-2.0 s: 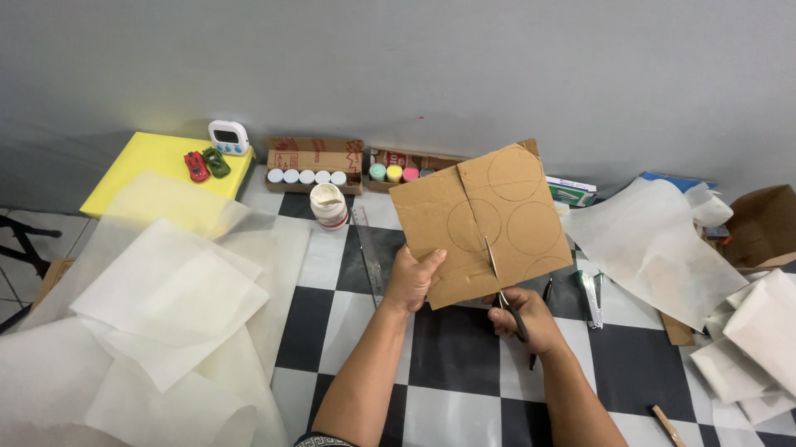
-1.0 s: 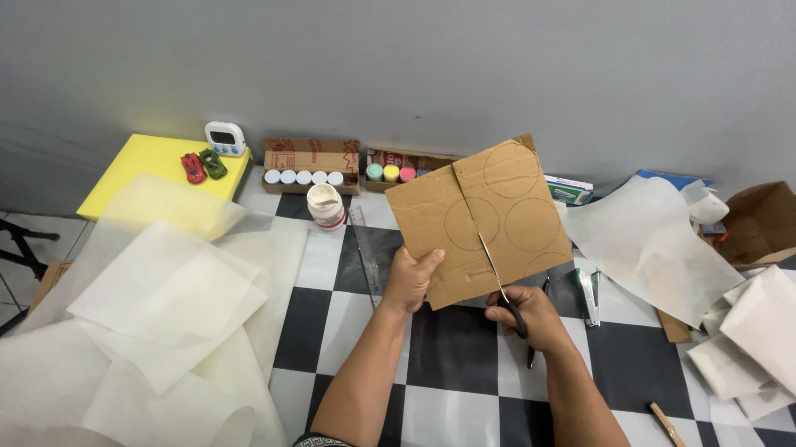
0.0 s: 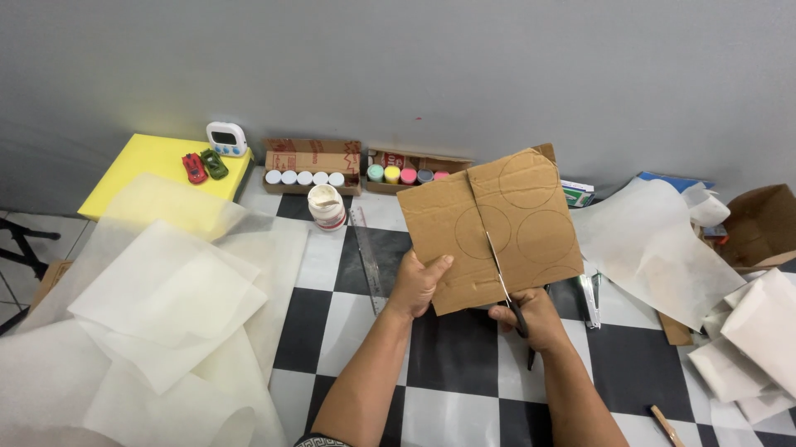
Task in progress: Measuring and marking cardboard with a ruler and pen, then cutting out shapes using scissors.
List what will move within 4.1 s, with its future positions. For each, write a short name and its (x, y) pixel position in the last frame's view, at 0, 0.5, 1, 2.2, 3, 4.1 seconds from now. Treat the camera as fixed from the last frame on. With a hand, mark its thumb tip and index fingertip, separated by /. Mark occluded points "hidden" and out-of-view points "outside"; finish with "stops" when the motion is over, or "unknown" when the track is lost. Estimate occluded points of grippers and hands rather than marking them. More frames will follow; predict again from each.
black-handled scissors: (507, 297) (508, 295) (509, 292) (506, 313) (516, 313) hidden
narrow cardboard piece with printed back: (451, 243) (453, 243) (451, 244) (442, 243) (468, 261) (468, 257)
wide cardboard piece with drawn circles: (529, 221) (531, 221) (528, 219) (484, 201) (512, 220) (528, 217)
left hand: (453, 258)/(448, 235) (457, 259)/(449, 237) (455, 257)/(449, 237) (435, 259)/(440, 238) (458, 278)/(467, 260) (465, 273)/(463, 253)
right hand: (484, 310)/(498, 318) (483, 310)/(494, 310) (490, 308)/(498, 313) (520, 346)/(486, 333) (501, 348)/(486, 311) (490, 311)/(493, 283)

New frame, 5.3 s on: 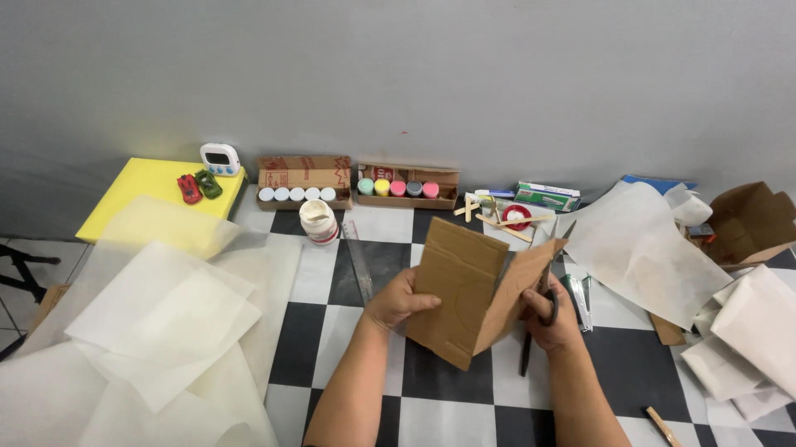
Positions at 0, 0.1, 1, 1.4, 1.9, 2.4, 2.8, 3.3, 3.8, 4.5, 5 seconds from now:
black-handled scissors: (550, 276) (558, 272) (549, 288) (573, 262) (558, 261) (570, 269) (636, 281) (524, 265) (525, 266) (521, 270) (562, 268)
narrow cardboard piece with printed back: (455, 291) (445, 278) (445, 274) (446, 266) (444, 268) (415, 257) (439, 230) (454, 274) (468, 279) (487, 283) (487, 283)
wide cardboard piece with drawn circles: (515, 291) (517, 284) (512, 297) (522, 275) (514, 278) (523, 282) (575, 255) (582, 245) (582, 245) (582, 245) (601, 246)
left hand: (444, 305)/(448, 279) (433, 297)/(436, 272) (435, 289)/(436, 272) (387, 244)/(412, 237) (422, 269)/(408, 226) (394, 256)/(387, 225) (425, 259)/(431, 244) (426, 307)/(403, 231) (443, 309)/(422, 238) (496, 342)/(480, 301) (499, 356)/(482, 306)
right hand: (519, 287)/(525, 270) (523, 282)/(533, 268) (515, 281)/(502, 279) (533, 275)/(548, 255) (525, 278)/(537, 265) (536, 281)/(545, 264) (603, 270)/(642, 275) (499, 284)/(507, 260) (511, 293)/(526, 268) (521, 298)/(526, 271) (537, 291)/(554, 268)

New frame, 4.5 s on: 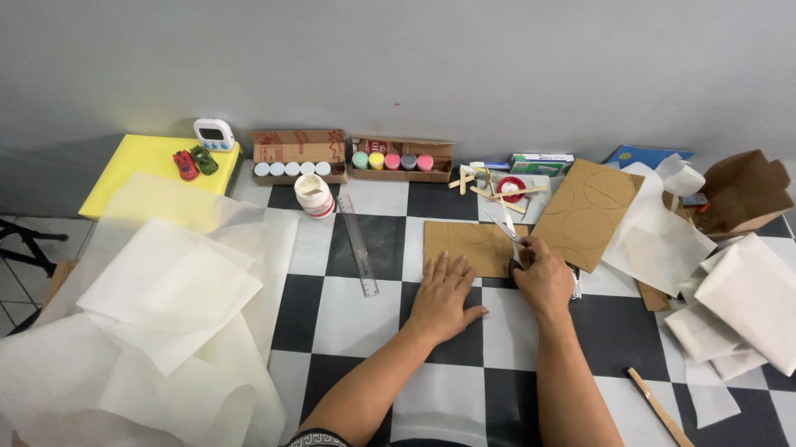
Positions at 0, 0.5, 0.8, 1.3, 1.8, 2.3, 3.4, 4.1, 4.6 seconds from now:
black-handled scissors: (515, 242) (554, 240) (573, 240) (612, 243) (517, 251) (521, 252) (516, 251) (572, 292) (560, 302)
left hand: (488, 310)/(473, 272) (490, 323)/(475, 276) (491, 323)/(478, 280) (493, 325)/(482, 280) (488, 318)/(482, 280) (461, 278)/(467, 275) (474, 273)/(468, 270) stops
right hand: (514, 269)/(520, 243) (529, 262)/(547, 239) (546, 266)/(563, 247) (577, 255)/(599, 239) (521, 272)/(519, 254) (529, 281)/(524, 249) (516, 280)/(520, 250) (557, 324)/(572, 297) (569, 341)/(574, 303)

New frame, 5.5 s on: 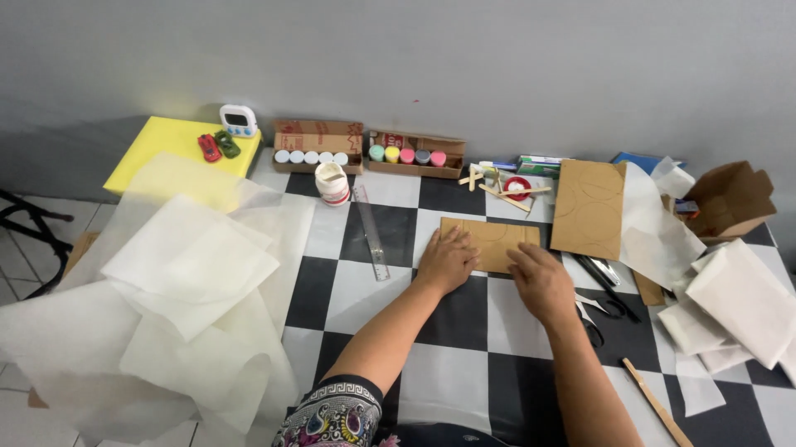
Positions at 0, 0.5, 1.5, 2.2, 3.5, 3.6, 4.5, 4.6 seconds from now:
clear plastic ruler: (371, 232) (370, 234) (473, 249) (486, 250) stops
black pen: (607, 289) (607, 289) (607, 289) (607, 289) (607, 289) (607, 289) (573, 257) (554, 256)
left hand: (478, 258)/(478, 254) (385, 244)/(358, 234) (473, 269)/(472, 229) (489, 276)/(487, 229) stops
right hand: (513, 265)/(509, 254) (484, 271)/(480, 260) (497, 270)/(488, 265) (508, 272)/(505, 267) (507, 275)/(505, 272) (508, 274)/(507, 271) (572, 245)/(587, 223) (560, 238)/(559, 223)

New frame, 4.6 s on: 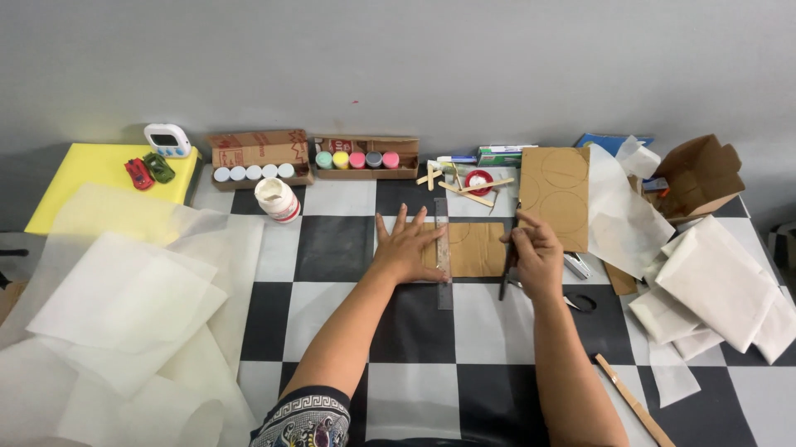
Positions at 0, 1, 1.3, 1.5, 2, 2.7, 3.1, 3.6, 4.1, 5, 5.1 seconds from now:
black-handled scissors: (565, 300) (565, 300) (565, 300) (565, 300) (565, 300) (565, 300) (565, 300) (565, 300) (565, 300) (542, 329) (552, 329)
narrow cardboard piece with printed back: (456, 250) (456, 250) (456, 250) (456, 250) (456, 250) (456, 250) (456, 250) (456, 250) (456, 250) (456, 250) (427, 249)
clear plastic ruler: (443, 253) (401, 240) (399, 241) (399, 243) (399, 252) (406, 253) (403, 256) (413, 273) (410, 288) (303, 319) (280, 346)
black pen: (510, 255) (473, 239) (472, 268) (480, 295) (471, 237) (479, 193) (474, 229) (467, 312) (562, 297) (502, 394) (502, 394)
left hand: (448, 280)/(444, 232) (450, 281)/(447, 229) (450, 279)/(446, 231) (449, 279)/(446, 231) (450, 280)/(445, 231) (453, 281)/(446, 232) (451, 281)/(446, 231) (449, 279)/(446, 232) (451, 276)/(426, 237) (398, 247)/(365, 241) (414, 258)/(373, 236)
right hand: (518, 233)/(516, 216) (460, 231)/(456, 226) (459, 257)/(455, 252) (465, 291)/(460, 288) (466, 255)/(462, 261) (463, 197)/(462, 199) (462, 228)/(459, 222) (455, 285)/(451, 277) (563, 280)/(587, 254) (564, 328)/(573, 301) (572, 328)/(583, 304)

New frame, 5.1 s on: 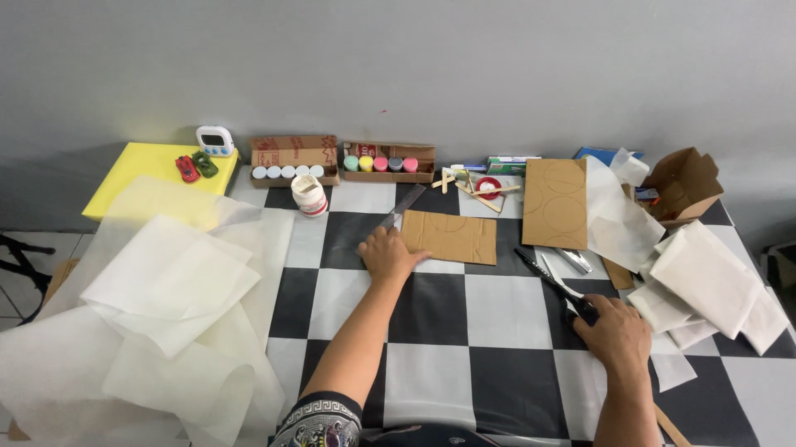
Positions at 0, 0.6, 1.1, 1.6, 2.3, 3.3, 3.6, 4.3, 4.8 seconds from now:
black-handled scissors: (562, 289) (594, 292) (619, 275) (521, 221) (448, 243) (456, 234) (462, 235) (466, 235) (470, 240)
narrow cardboard piece with printed back: (448, 237) (449, 211) (435, 208) (438, 212) (422, 173) (446, 186) (451, 187) (455, 186) (456, 195)
left hand: (432, 254)/(394, 233) (412, 229)/(410, 224) (403, 225)/(402, 223) (400, 225)/(396, 216) (401, 202)/(388, 196) (421, 217)/(409, 205) (424, 217)/(411, 206) (429, 217)/(414, 206) (431, 210)/(411, 193)
right hand: (578, 319)/(588, 298) (603, 309)/(592, 291) (589, 291)/(596, 265) (488, 234)/(505, 218) (436, 264)/(438, 255) (448, 254)/(443, 248) (447, 259)/(447, 251) (449, 263)/(452, 253) (452, 265)/(452, 254)

